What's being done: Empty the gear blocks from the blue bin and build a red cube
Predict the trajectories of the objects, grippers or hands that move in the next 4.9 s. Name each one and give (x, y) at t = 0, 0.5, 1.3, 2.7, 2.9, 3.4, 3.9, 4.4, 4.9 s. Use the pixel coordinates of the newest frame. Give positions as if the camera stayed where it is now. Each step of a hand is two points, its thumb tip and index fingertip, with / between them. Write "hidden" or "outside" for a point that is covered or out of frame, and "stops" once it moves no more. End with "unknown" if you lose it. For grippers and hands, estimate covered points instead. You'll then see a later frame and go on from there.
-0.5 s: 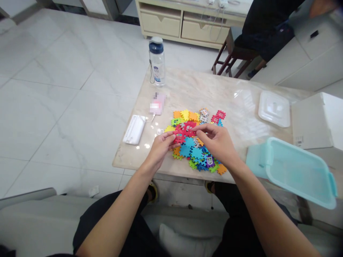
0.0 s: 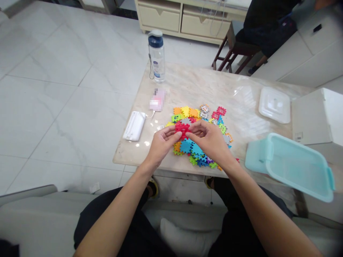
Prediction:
red gear block tile: (180, 131) (179, 132) (179, 132) (176, 133) (175, 132) (177, 133) (178, 132) (179, 130) (158, 150)
red gear block tile: (184, 129) (180, 129) (181, 130) (178, 132) (177, 131) (179, 131) (181, 131) (182, 129) (160, 149)
left hand: (184, 133)/(181, 128) (182, 133)/(180, 128) (183, 137)/(182, 131) (177, 135)/(174, 130) (178, 134)/(174, 130) (180, 134)/(175, 131) (183, 134)/(177, 133) (163, 120)/(159, 118) (136, 113)/(139, 111)
right hand: (184, 133)/(188, 131) (180, 140)/(175, 126) (181, 139)/(175, 124) (177, 139)/(175, 128) (177, 138)/(174, 127) (178, 139)/(176, 129) (181, 139)/(179, 130) (179, 135)/(179, 126) (161, 155)/(160, 149)

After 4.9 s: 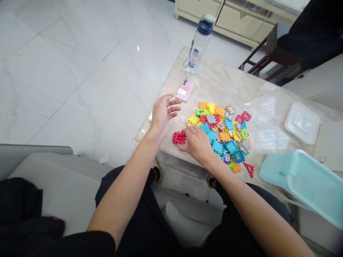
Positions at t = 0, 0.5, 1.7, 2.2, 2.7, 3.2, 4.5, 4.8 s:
left hand: (176, 95)/(174, 95) (171, 97)/(170, 95) (171, 98)/(171, 93) (170, 96)/(171, 91) (163, 95)/(164, 87) (164, 95)/(166, 88) (171, 96)/(173, 95) (171, 95)/(173, 92)
right hand: (180, 143)/(182, 137) (179, 143)/(181, 137) (179, 142)/(182, 137) (172, 146)/(171, 127) (172, 146)/(171, 133) (172, 145)/(171, 131) stops

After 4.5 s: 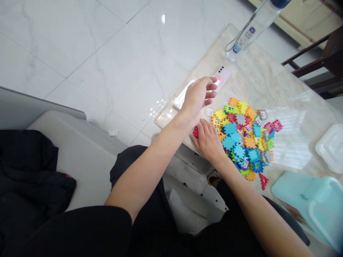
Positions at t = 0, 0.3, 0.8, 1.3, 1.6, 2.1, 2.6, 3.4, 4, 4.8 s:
left hand: (216, 80)/(216, 79) (215, 78)/(217, 75) (213, 80)/(214, 78) (212, 82)/(215, 78) (211, 81)/(214, 78) (212, 81)/(214, 80) (210, 80)/(214, 78) (209, 82)/(212, 80) (234, 118)/(236, 114) (233, 113)/(231, 112)
right hand: (191, 134)/(193, 120) (192, 134)/(194, 119) (192, 133)/(195, 119) (191, 132)/(195, 121) (192, 132)/(196, 120) (192, 131)/(196, 118) (192, 132)/(196, 118) (189, 135)/(199, 116) (255, 137)/(270, 121) (278, 142)/(283, 128)

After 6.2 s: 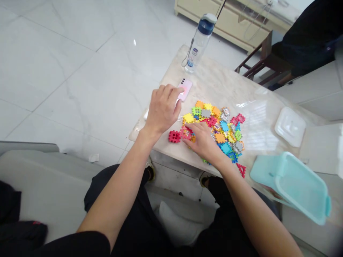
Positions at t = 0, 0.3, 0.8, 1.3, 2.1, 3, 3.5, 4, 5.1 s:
red gear block tile: (185, 132) (176, 136) (176, 136) (176, 136) (178, 134) (178, 134) hidden hidden hidden
red gear block tile: (206, 122) (206, 122) (206, 122) (206, 122) (206, 122) (213, 124) (228, 126) (216, 118) (205, 135)
left hand: (182, 101)/(184, 93) (181, 99)/(181, 91) (177, 98)/(180, 92) (180, 98)/(180, 93) (180, 102)/(186, 96) (210, 127)/(210, 124) (235, 129)/(225, 121) (224, 122)/(211, 111) (193, 106)/(189, 105)
right hand: (186, 137)/(184, 127) (176, 143)/(172, 132) (174, 142)/(174, 132) (175, 142)/(174, 133) (178, 143)/(181, 127) (242, 132)/(239, 133) (228, 136)/(227, 120) (220, 126)/(216, 121) (203, 141)/(206, 134)

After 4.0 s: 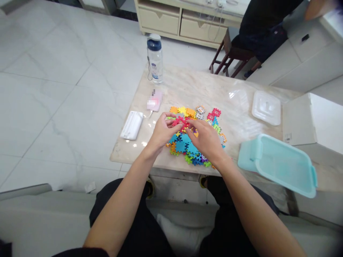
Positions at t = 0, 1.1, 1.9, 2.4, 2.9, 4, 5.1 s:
red gear block tile: (181, 124) (177, 141) (155, 148) stops
left hand: (186, 125)/(176, 118) (158, 118)/(155, 117) (132, 117)/(129, 116) (134, 119)/(131, 118) (134, 120)/(131, 118) (136, 121)/(134, 119) (136, 122)/(134, 120)
right hand: (187, 130)/(183, 126) (177, 147)/(179, 140) (156, 154)/(156, 148) (152, 156)/(150, 147) stops

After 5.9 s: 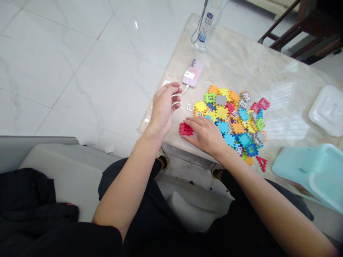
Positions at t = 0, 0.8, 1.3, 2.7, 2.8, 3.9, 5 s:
red gear block cube: (186, 129) (184, 129) (185, 129) (186, 129) (186, 129) (186, 129) (192, 137)
left hand: (182, 89)/(179, 86) (177, 88)/(178, 84) (177, 90)/(179, 85) (178, 91)/(179, 86) (178, 92)/(179, 87) (178, 91)/(177, 84) (141, 197)/(126, 171)
right hand: (183, 136)/(181, 123) (183, 136)/(182, 123) (183, 135)/(183, 123) (183, 134)/(186, 123) (183, 134)/(186, 123) (183, 136)/(183, 120) (275, 211)/(266, 189)

